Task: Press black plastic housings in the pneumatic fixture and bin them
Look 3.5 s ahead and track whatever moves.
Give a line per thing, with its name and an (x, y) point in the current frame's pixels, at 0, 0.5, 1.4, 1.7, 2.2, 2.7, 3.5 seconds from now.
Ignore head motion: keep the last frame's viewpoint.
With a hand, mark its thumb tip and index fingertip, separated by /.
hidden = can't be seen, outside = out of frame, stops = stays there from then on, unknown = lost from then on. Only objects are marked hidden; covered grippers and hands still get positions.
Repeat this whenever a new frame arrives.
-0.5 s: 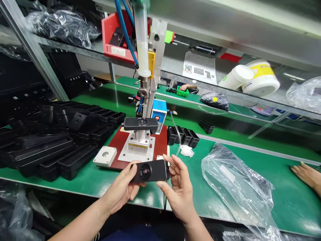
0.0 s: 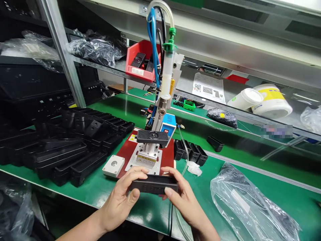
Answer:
smooth black plastic housing with round hole: (154, 184) (135, 178) (155, 132) (153, 132) (152, 133) (152, 134) (156, 132)
left hand: (138, 189)/(145, 177) (138, 180)/(145, 170) (148, 135)/(149, 126) (145, 131)/(148, 125) (142, 130)/(149, 126) (141, 130)/(148, 127) (141, 123)/(146, 123)
right hand: (165, 190)/(162, 174) (141, 214)/(152, 176) (156, 140)/(158, 123) (155, 136)/(155, 125) (163, 129)/(156, 126) (163, 128)/(155, 127) (173, 124)/(164, 127)

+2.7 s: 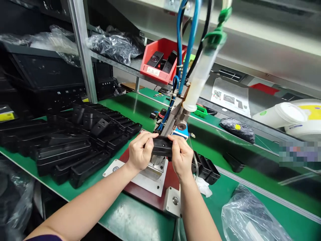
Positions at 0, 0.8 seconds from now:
left hand: (150, 139)/(158, 136) (151, 132)/(157, 132)
right hand: (175, 141)/(167, 137) (189, 138)/(176, 139)

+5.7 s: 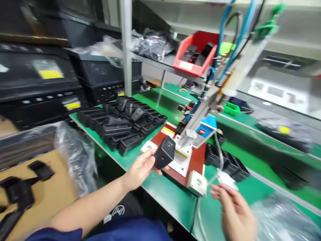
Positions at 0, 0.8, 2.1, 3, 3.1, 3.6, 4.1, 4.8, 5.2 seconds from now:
black plastic housing with ribbed face: (165, 153) (190, 181) (179, 182) (179, 184) (180, 184) (179, 187) (178, 191) (175, 184) (189, 158)
left hand: (154, 159)/(164, 159) (172, 170)/(176, 150) (166, 180)/(170, 187) (169, 184)/(172, 191) (170, 184)/(171, 191) (173, 191)/(174, 185) (170, 192)/(167, 175) (161, 174)/(173, 169) (184, 161)/(183, 143)
right hand: (222, 192)/(220, 186) (205, 182)/(187, 191) (197, 179)/(179, 193) (194, 178)/(184, 191) (193, 178)/(184, 190) (197, 180)/(180, 187) (200, 185)/(180, 195) (192, 190)/(189, 174) (203, 167)/(204, 152)

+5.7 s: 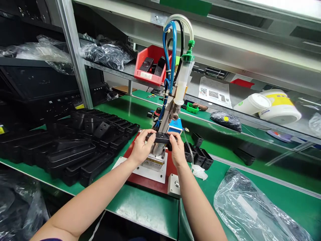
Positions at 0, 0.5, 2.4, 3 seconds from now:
left hand: (153, 135)/(155, 134) (154, 143)/(157, 138) (133, 201)/(137, 199) (130, 202)/(135, 201)
right hand: (171, 137)/(167, 135) (170, 138)/(166, 135) (223, 193)/(218, 187) (163, 143)/(156, 136)

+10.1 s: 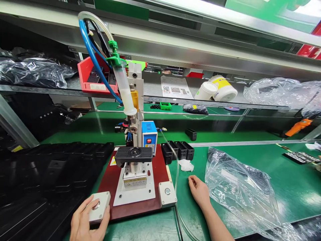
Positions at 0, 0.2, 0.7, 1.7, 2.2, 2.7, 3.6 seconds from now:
black plastic housing with ribbed face: (134, 154) (134, 154) (134, 154) (134, 154) (135, 151) (145, 186) (176, 185)
left hand: (107, 206)/(98, 199) (107, 205)/(98, 199) (107, 206)/(98, 200) (106, 207)/(97, 200) (105, 209)/(98, 200) (114, 226)/(93, 219) (179, 194)/(168, 177)
right hand: (190, 178)/(188, 181) (190, 178)/(188, 181) (189, 178)/(188, 181) (153, 160)/(155, 146) (140, 158)/(144, 147) (154, 199)/(153, 171) (186, 209)/(185, 190)

